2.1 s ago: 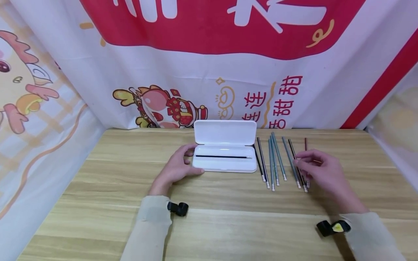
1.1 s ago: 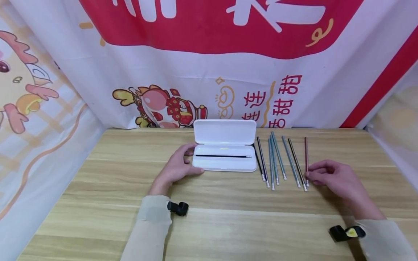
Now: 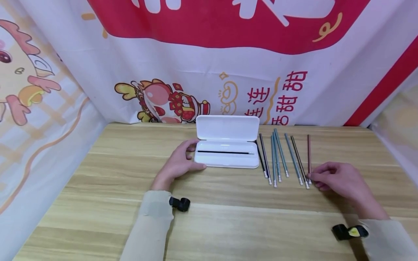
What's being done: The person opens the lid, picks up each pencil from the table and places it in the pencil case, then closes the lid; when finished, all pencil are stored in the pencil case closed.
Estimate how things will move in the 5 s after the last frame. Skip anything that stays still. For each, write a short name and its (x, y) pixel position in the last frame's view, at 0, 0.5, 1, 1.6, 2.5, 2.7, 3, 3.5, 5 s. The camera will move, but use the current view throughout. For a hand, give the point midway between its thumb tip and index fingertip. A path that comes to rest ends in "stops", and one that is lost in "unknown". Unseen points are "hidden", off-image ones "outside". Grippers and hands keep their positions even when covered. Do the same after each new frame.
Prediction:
red pencil: (309, 159) (310, 159) (306, 159) (307, 150) (289, 143) (281, 145) (264, 140) (248, 141) (228, 145)
right hand: (307, 174) (311, 175) (311, 175) (313, 165) (303, 164) (297, 162) (283, 154) (268, 150) (249, 145)

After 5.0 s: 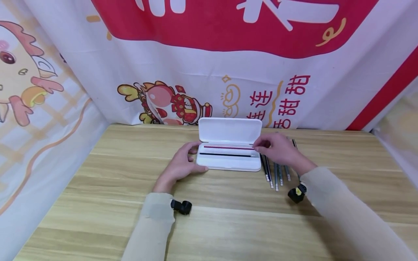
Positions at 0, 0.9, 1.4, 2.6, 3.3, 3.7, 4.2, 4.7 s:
right hand: (251, 148) (245, 150) (246, 150) (254, 141) (271, 154) (282, 163) (295, 169) (303, 174)

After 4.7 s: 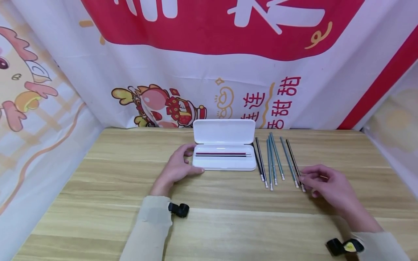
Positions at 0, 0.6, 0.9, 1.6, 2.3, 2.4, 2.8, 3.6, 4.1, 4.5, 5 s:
black striped pencil: (295, 165) (295, 165) (295, 165) (296, 164) (296, 164) (296, 164) (297, 165) (299, 160) (293, 156) (275, 147) (249, 150)
right hand: (296, 173) (298, 176) (298, 179) (300, 178) (303, 183) (303, 183) (304, 182) (308, 179) (305, 176) (292, 164) (272, 156)

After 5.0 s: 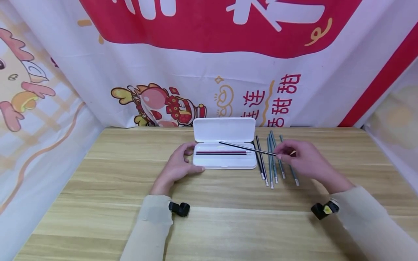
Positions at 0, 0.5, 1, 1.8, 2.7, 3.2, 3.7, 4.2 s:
black striped pencil: (249, 149) (238, 148) (228, 146) (224, 148) stops
right hand: (272, 154) (260, 148) (249, 145) (243, 146) (242, 148) (242, 148) (245, 145) (252, 151)

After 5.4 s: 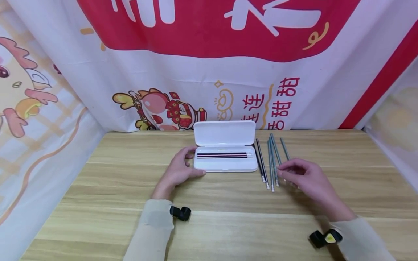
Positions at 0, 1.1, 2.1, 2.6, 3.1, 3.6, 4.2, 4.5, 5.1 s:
teal pencil: (288, 159) (288, 159) (287, 162) (287, 162) (287, 162) (287, 161) (287, 157) (286, 155) (281, 150)
right hand: (274, 169) (290, 176) (288, 177) (290, 177) (291, 180) (293, 176) (296, 170) (294, 169) (292, 167)

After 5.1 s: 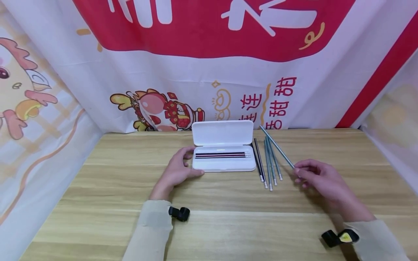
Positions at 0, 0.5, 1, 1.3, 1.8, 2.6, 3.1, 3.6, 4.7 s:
teal pencil: (279, 149) (267, 140) (254, 138) (245, 143) (230, 148) (223, 152) stops
right hand: (290, 166) (281, 158) (272, 150) (265, 150) (252, 148) (240, 150) stops

